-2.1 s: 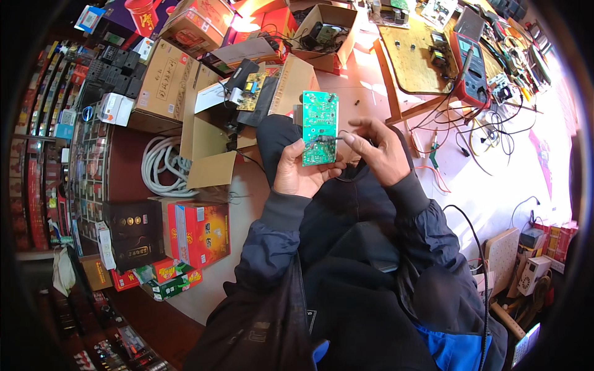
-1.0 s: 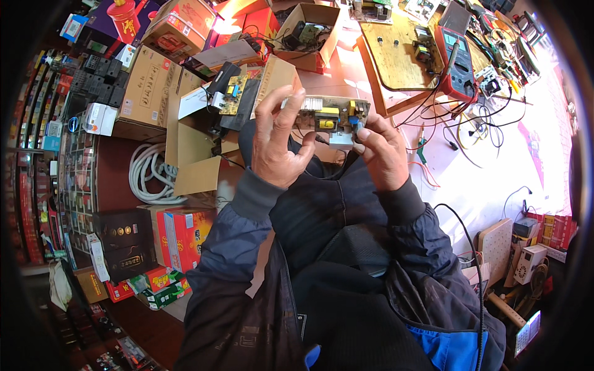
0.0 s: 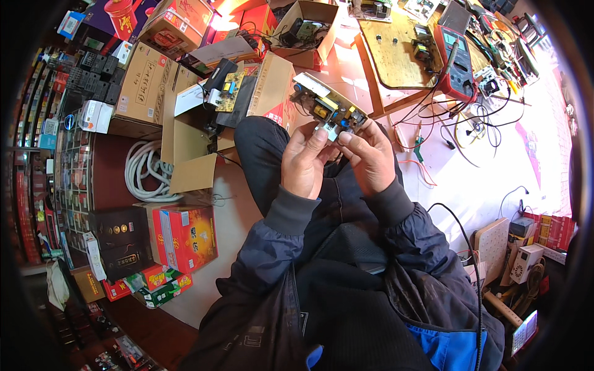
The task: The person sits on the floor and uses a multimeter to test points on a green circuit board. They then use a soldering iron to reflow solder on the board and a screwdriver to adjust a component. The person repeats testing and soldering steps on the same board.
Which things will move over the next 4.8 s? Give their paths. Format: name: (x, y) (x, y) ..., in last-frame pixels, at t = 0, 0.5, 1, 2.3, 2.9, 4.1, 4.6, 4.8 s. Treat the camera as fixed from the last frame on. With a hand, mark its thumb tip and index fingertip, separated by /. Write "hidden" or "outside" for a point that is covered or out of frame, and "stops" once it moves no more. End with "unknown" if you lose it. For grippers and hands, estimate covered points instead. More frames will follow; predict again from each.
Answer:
green circuit board: (329, 107) (325, 118) (332, 138) (390, 84) (391, 85) (376, 72) (360, 75) (366, 67)
left hand: (319, 129)/(323, 122) (301, 125)/(308, 120) (300, 120)/(308, 123) (371, 50)/(380, 70) (361, 49)/(372, 67) (373, 66)/(366, 55) (353, 72)/(340, 52) (360, 70)/(350, 49)
right hand: (347, 133)/(348, 121) (356, 142)/(348, 129) (341, 161)/(344, 150) (430, 115)/(440, 103) (412, 118)/(425, 97) (491, 100)/(495, 102) (449, 64)/(461, 60) (452, 66)/(464, 61)

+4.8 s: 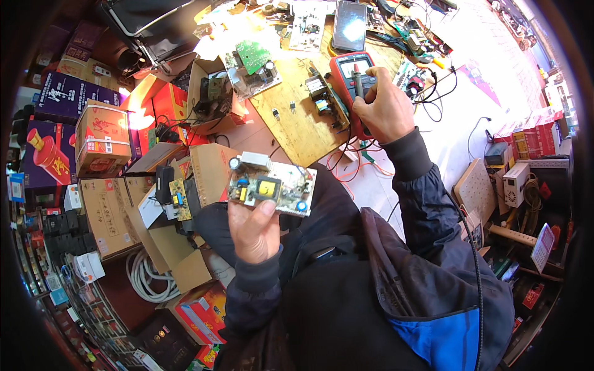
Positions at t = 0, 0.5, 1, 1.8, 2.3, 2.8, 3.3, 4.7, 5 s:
green circuit board: (271, 185) (289, 159) (297, 164) (303, 140) (305, 124) (309, 134) (316, 143) (306, 132) (296, 146)
red-tipped multimeter probe: (358, 83) (394, 98) (365, 144) (446, 161) (433, 182) (417, 188) (399, 178) (371, 189) (373, 180)
gray multimeter probe with black lead: hidden hidden hidden (398, 121) (370, 152) (356, 159) (359, 159) (325, 180) (332, 173)
left hand: (266, 204)/(251, 164) (291, 163)/(279, 144) (305, 171)/(275, 154) (272, 150)/(282, 141) (273, 140)/(285, 151) (284, 157)/(292, 162) (290, 174)/(293, 173) (278, 136)/(282, 132) (272, 161)/(271, 150)
right hand: (361, 97)/(373, 80) (388, 112)/(388, 94) (348, 148)/(349, 143) (435, 155)/(431, 145) (418, 187)/(417, 176) (404, 189)/(401, 181) (387, 183)/(390, 175) (361, 196)/(362, 192) (361, 185)/(363, 185)

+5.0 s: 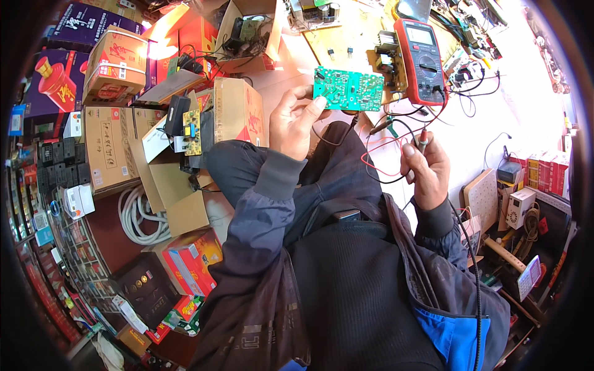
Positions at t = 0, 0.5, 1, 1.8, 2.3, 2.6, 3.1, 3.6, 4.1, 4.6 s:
green circuit board: (348, 90) (345, 131) (345, 142) (353, 181) (344, 141) (344, 142) (345, 141) (343, 145) stops
red-tipped multimeter probe: (422, 144) (392, 135) (392, 150) (401, 156) (389, 156) (390, 154) (392, 152) (392, 155) stops
gray multimeter probe with black lead: (381, 127) hidden hidden (362, 129) hidden hidden hidden hidden hidden hidden
left hand: (320, 99)/(318, 89) (315, 149)/(308, 129) (325, 162)/(307, 137) (336, 187)/(308, 161) (322, 154)/(308, 121) (320, 155)/(312, 128) (322, 153)/(312, 130) (321, 158)/(310, 133) (323, 158)/(307, 132) (328, 162)/(307, 129)
right hand: (409, 146)/(409, 147) (380, 144)/(379, 138) (373, 157)/(373, 147) (379, 172)/(382, 156) (371, 166)/(374, 173) (375, 163)/(376, 172) (380, 159)/(380, 165) (374, 167)/(379, 172) (367, 170)/(375, 174) (368, 174)/(371, 173)

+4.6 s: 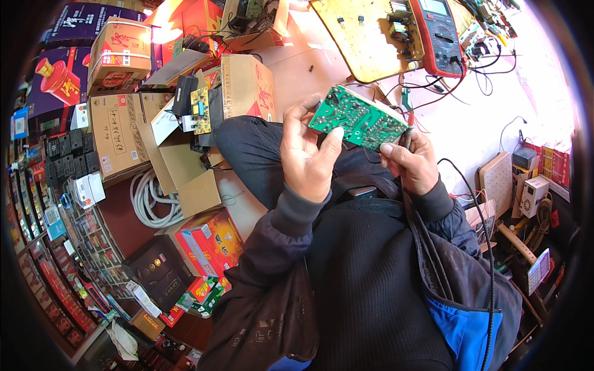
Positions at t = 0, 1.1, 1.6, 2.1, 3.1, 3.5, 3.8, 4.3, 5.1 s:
green circuit board: (357, 118) (366, 45) stops
red-tipped multimeter probe: (408, 130) (436, 133) (421, 165) (441, 123) (443, 97) (418, 89) (407, 83) (401, 80) (400, 79)
gray multimeter probe with black lead: hidden (416, 112) (390, 126) (315, 125) (310, 85) (318, 88) stops
left hand: (341, 133)/(318, 98) (346, 56)/(339, 55) (341, 109)/(336, 89) (325, 121)/(330, 106) (335, 70)/(328, 62) (340, 73)/(333, 65) stops
right hand: (384, 147)/(387, 145) (426, 129)/(414, 132) (409, 174)/(406, 176) (434, 135)/(414, 94) (424, 91)/(404, 68) (392, 75)/(390, 59) (383, 72)/(387, 61) (379, 69)/(381, 57) (378, 68)/(379, 56)

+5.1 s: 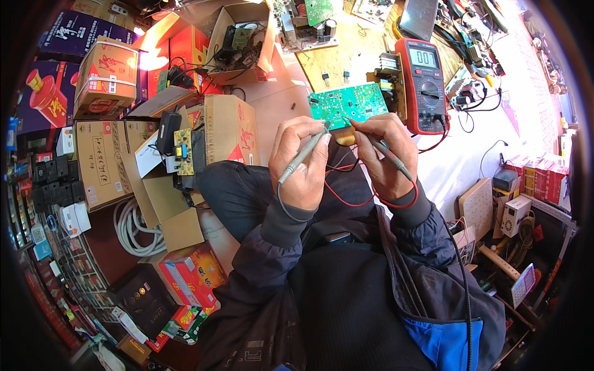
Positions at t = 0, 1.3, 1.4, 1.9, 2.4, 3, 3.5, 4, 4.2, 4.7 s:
green circuit board: (347, 106) (347, 106) (347, 106) (347, 106) (347, 106) (347, 106) (347, 106) (348, 104) (343, 108) (229, 141)
red-tipped multimeter probe: (381, 147) (381, 149) (381, 149) (380, 150) (379, 150) (393, 170) (369, 190) (387, 182) (390, 182) (389, 177)
gray multimeter probe with black lead: (303, 156) (303, 154) (303, 154) (303, 155) (304, 155) (297, 185) (357, 206) (375, 177) stops
right hand: (359, 134)/(362, 124) (358, 139)/(362, 126) (358, 139)/(362, 126) (359, 138)/(363, 127) (356, 139)/(360, 127) (369, 161)/(368, 144) (367, 218)/(364, 169) (383, 202)/(383, 165) (386, 201)/(386, 165) (386, 197)/(387, 160)

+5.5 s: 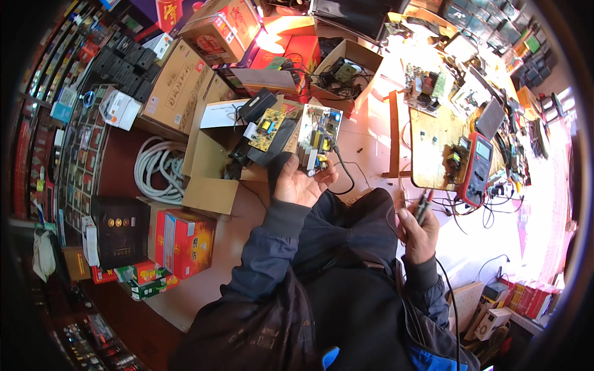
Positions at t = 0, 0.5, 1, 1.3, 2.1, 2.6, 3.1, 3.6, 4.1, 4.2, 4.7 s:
green circuit board: (317, 137) (341, 164) (346, 168) (363, 184) (371, 191) (396, 199) (365, 204) (385, 231) (381, 222) (380, 218) (385, 204)
red-tipped multimeter probe: (425, 208) (412, 204) (446, 191) (418, 197) (421, 205) (442, 227) (392, 241) (380, 234) (430, 245) (435, 237) (382, 203)
gray multimeter probe with black lead: (419, 206) (404, 202) (439, 189) (409, 193) (414, 203) (436, 227) (387, 238) (375, 232) (427, 244) (433, 235) hidden
left hand: (288, 156)/(322, 150) (311, 184)/(329, 160) (319, 193)/(320, 157) (336, 208)/(334, 166) (341, 215)/(341, 175) (379, 215)/(378, 178) (335, 194)/(340, 176) (365, 220)/(369, 224) (356, 214)/(354, 221) (353, 213)/(349, 219) (350, 205)/(349, 209)
right hand: (402, 211)/(403, 209) (385, 207)/(386, 199) (425, 186)/(424, 180) (393, 206)/(397, 187) (399, 208)/(394, 203) (421, 226)/(418, 223) (375, 242)/(372, 234) (372, 237)/(370, 228) (420, 239)/(420, 228) (422, 236)/(426, 222) (377, 215)/(383, 198)

